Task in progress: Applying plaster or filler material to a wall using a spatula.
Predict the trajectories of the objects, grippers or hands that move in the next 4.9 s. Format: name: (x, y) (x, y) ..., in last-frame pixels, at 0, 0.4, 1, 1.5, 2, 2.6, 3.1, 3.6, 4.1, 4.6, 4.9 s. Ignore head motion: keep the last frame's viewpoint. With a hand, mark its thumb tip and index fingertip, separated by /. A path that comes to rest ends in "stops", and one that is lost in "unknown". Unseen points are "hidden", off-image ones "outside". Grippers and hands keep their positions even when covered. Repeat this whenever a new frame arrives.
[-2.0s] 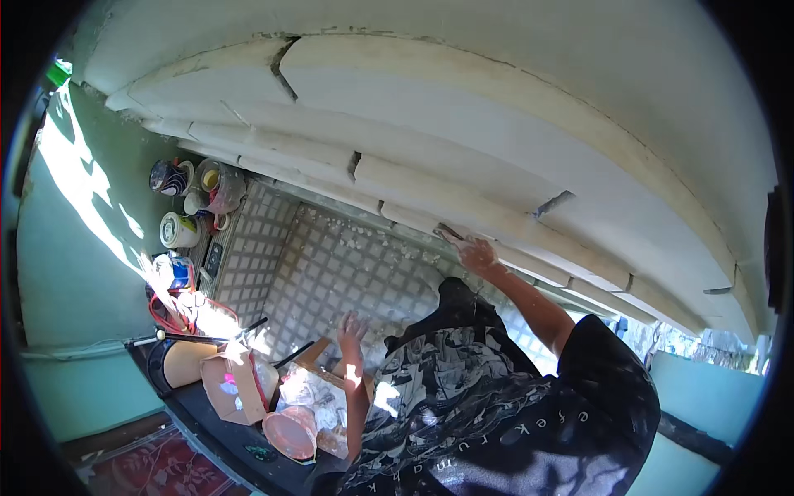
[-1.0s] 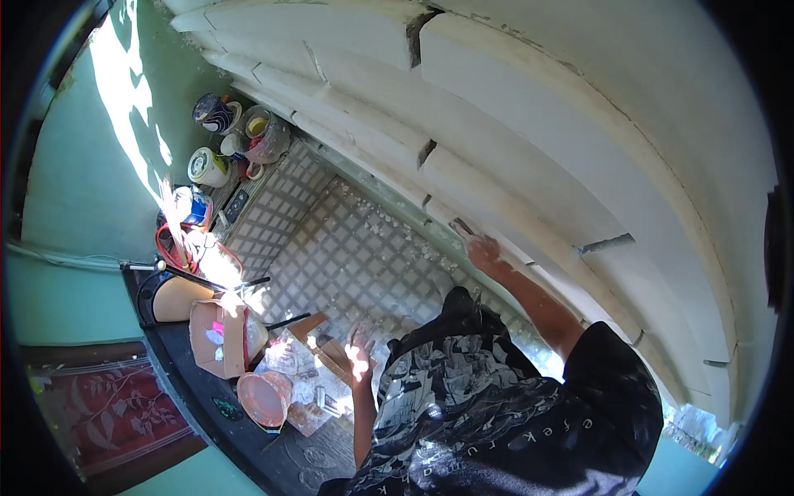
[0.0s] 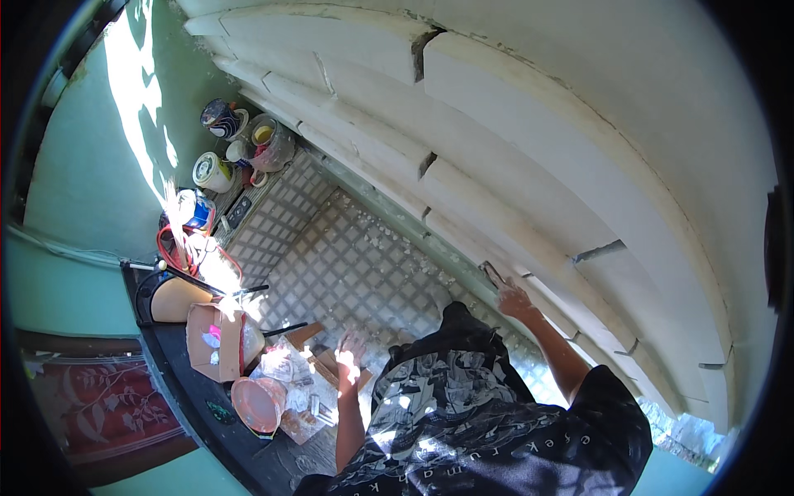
plaster-covered metal spatula: (491, 274) (479, 261) (457, 246) (450, 276) (514, 326) (492, 302) (468, 276) (434, 219) (426, 219) (425, 218) (418, 209)
right hand: (497, 297)/(497, 273) (484, 282)/(482, 264) (461, 265)/(456, 246) (451, 286)/(442, 272) (512, 331)/(512, 324) (530, 324)/(527, 315) (480, 295)/(477, 277) (445, 240)/(444, 227) (438, 236)/(433, 224) (438, 234)/(433, 225) (430, 225)/(424, 215)

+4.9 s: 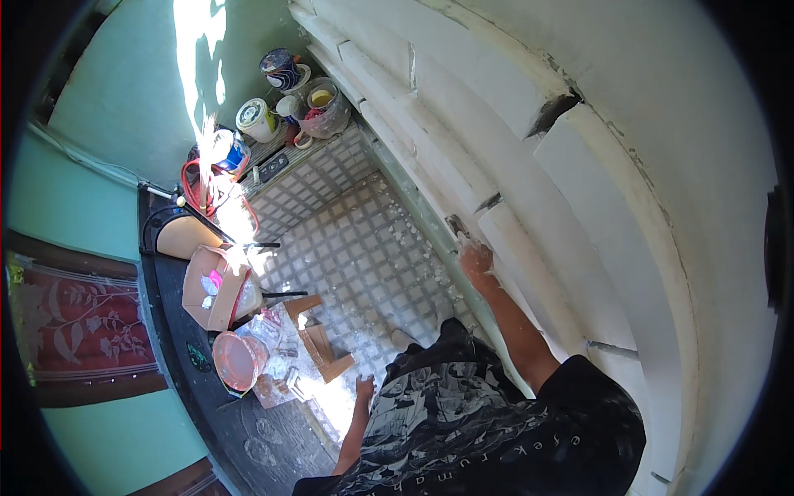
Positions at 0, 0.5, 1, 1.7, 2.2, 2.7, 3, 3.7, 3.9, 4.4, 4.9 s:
plaster-covered metal spatula: (457, 228) (462, 241) (461, 238) (465, 244) (460, 231) (458, 228) (452, 219) (440, 207) stops
left hand: (373, 377)/(361, 376) (375, 375)/(366, 373) (372, 372)/(364, 371) (376, 373)/(369, 372) (376, 368)/(368, 362) (376, 366)/(372, 363) (375, 362)/(370, 357) (378, 382)/(372, 374) (378, 380)/(371, 376) (368, 362)/(362, 359) (337, 341)/(334, 337)
right hand: (464, 248)/(461, 236) (470, 262)/(467, 249) (466, 258)/(465, 245) (473, 267)/(472, 252) (466, 254)/(466, 239) (460, 250)/(461, 236) (452, 237)/(452, 223) (444, 230)/(445, 218) (447, 229)/(445, 215) stops

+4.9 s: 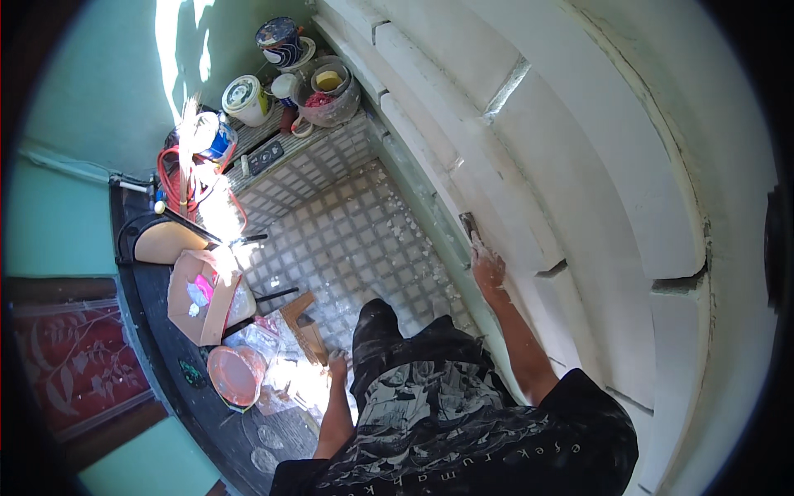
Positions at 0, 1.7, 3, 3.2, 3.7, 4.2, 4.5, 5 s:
plaster-covered metal spatula: (469, 226) (462, 222) (457, 211) (457, 215) (455, 209) (449, 202) (446, 190) (445, 193)
left hand: (343, 352)/(339, 346) (342, 317)/(338, 312) (334, 309)/(334, 303) (333, 306)/(333, 300) (334, 308)/(333, 303) (367, 269)/(367, 264) (403, 232)/(403, 213) (418, 200)/(435, 178)
right hand: (472, 249)/(475, 233) (464, 243)/(466, 225) (459, 239)/(462, 220) (460, 236)/(461, 217) (456, 231)/(458, 213) (451, 224)/(455, 205) (447, 218)/(451, 200) (449, 217)/(451, 198)

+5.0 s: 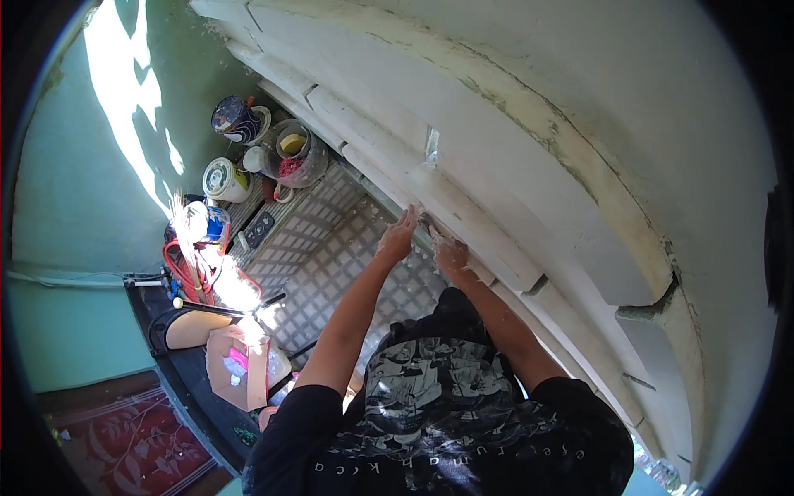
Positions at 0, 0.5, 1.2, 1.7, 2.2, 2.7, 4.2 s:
plaster-covered metal spatula: (427, 224) (449, 267) (410, 316) (477, 330) (481, 344) (472, 351) (487, 359)
left hand: (403, 239)/(413, 213) (393, 285)/(396, 268) (406, 411)/(405, 409) (367, 440)/(361, 444) (371, 434)/(367, 437) (356, 429)/(361, 426) (361, 417)/(364, 425)
right hand: (437, 246)/(434, 227) (449, 278)/(446, 262) (416, 316)/(410, 312) (478, 333)/(482, 330) (489, 349)/(487, 341) (479, 356)/(478, 348) (490, 364)/(492, 357)

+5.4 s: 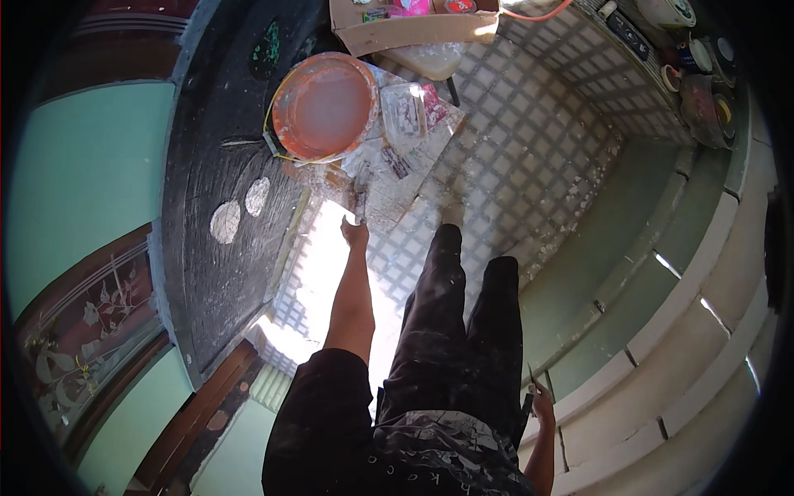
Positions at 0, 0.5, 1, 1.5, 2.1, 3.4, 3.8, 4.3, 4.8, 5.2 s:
plaster-covered metal spatula: (532, 377) (539, 362) (528, 357) (526, 367) (603, 373) (656, 312) (658, 318) (658, 320) (646, 327) (666, 297)
small dark brown scraper: (360, 203) (366, 206) (374, 192) (436, 195) (558, 266) (611, 294) (619, 274) (608, 232) (547, 179) (569, 179)
left hand: (366, 218)/(343, 215) (369, 221)/(363, 217) (386, 207)/(375, 200) (436, 211)/(434, 207) (551, 286)/(546, 275) (615, 303)/(603, 300) (624, 273)/(612, 279) (607, 248)/(602, 231) (557, 181)/(543, 186) (578, 165)/(569, 178)
right hand: (531, 385)/(531, 379) (536, 373)/(536, 365) (527, 370)/(529, 361) (522, 370)/(524, 361) (584, 383)/(597, 376) (643, 322)/(648, 313) (644, 329)/(652, 320) (647, 329)/(653, 322) (633, 336)/(641, 329) (654, 306)/(661, 298)

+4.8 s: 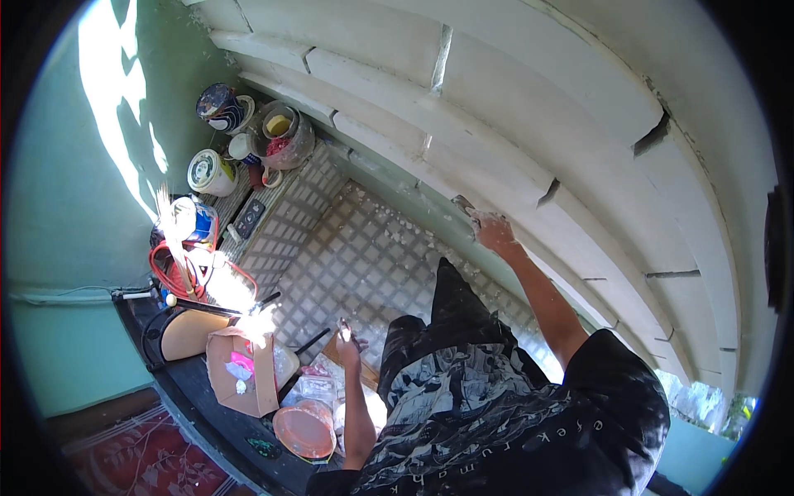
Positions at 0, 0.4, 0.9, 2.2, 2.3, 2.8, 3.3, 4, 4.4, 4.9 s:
plaster-covered metal spatula: (465, 207) (434, 189) (426, 183) (467, 207) (456, 202) (487, 230) (497, 232) (488, 222) stops
small dark brown scraper: (344, 330) (340, 319) (378, 261) (362, 295) (362, 292) (383, 259) (419, 207) (433, 194) (438, 188) (451, 199)
left hand: (343, 326)/(351, 329) (328, 316)/(341, 315) (369, 257)/(382, 261) (356, 287)/(365, 290) (358, 285)/(366, 289) (385, 260)/(385, 261) (428, 210)/(426, 207) (443, 197)/(428, 196) (444, 197)/(428, 187) (452, 209)/(443, 205)
right hand: (472, 225)/(469, 211) (442, 205)/(438, 193) (433, 197)/(426, 188) (474, 227)/(468, 210) (464, 225)/(459, 207) (493, 253)/(490, 234) (510, 258)/(509, 238) (501, 243)/(500, 232) stops

